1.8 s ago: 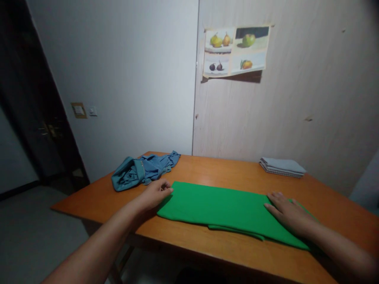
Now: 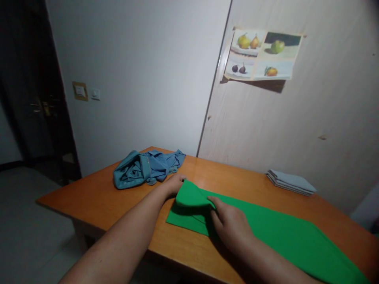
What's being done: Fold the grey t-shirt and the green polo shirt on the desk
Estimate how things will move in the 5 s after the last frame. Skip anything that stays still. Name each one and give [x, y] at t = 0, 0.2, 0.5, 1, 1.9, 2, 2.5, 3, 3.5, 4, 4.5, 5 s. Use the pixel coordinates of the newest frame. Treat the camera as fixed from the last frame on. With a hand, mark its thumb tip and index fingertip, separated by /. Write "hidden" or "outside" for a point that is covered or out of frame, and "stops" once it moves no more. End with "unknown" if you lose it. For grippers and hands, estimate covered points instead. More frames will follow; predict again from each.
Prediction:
green polo shirt: [256, 227] [256, 229] [257, 228] [257, 228] [259, 218] [258, 217] [256, 217] [261, 218] [261, 222] [261, 222] [263, 223] [264, 221]
right hand: [213, 216]/[205, 202] [213, 227]/[200, 210] [218, 225]/[203, 206] [210, 231]/[203, 212] [202, 202]/[203, 189] [200, 202]/[199, 190] [196, 209]/[197, 191] [212, 224]/[208, 202] [212, 225]/[208, 202] unknown

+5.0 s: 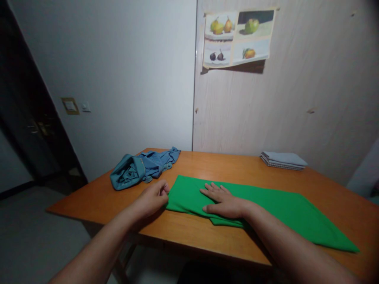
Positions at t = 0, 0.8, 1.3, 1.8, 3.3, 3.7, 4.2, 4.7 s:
green polo shirt: [249, 198] [251, 197] [252, 200] [251, 202] [231, 201] [231, 202] [239, 202] [233, 200]
left hand: [167, 199]/[169, 196] [186, 201]/[187, 206] [202, 199]/[192, 185] [200, 189]/[195, 180] [197, 189]/[192, 177] [196, 189]/[192, 178] [198, 204]/[199, 192] [204, 216]/[200, 204]
right hand: [203, 211]/[201, 190] [204, 216]/[201, 191] [203, 212]/[201, 191] [204, 208]/[202, 190] [256, 207]/[256, 192] [290, 212]/[289, 198] [315, 240]/[302, 224] [308, 210]/[306, 209]

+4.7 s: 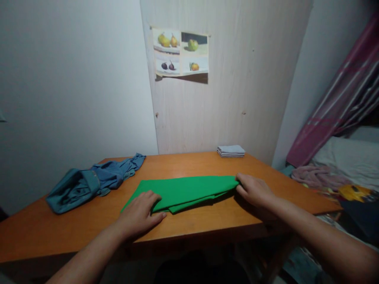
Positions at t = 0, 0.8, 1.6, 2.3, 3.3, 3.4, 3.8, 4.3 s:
green polo shirt: [189, 192] [199, 182] [196, 206] [199, 204] stops
left hand: [164, 213]/[161, 204] [136, 174]/[133, 177] [155, 181]/[152, 183] [180, 182]/[177, 186] [178, 184]/[175, 187] [178, 183]/[175, 187] [176, 184]/[173, 188] [173, 185]/[167, 188]
right hand: [239, 186]/[238, 185] [255, 155]/[251, 154] [243, 176]/[244, 176] [246, 177]/[254, 181] [248, 175]/[245, 172] [238, 177]/[235, 177] [230, 185]/[232, 179] [217, 192]/[218, 183]

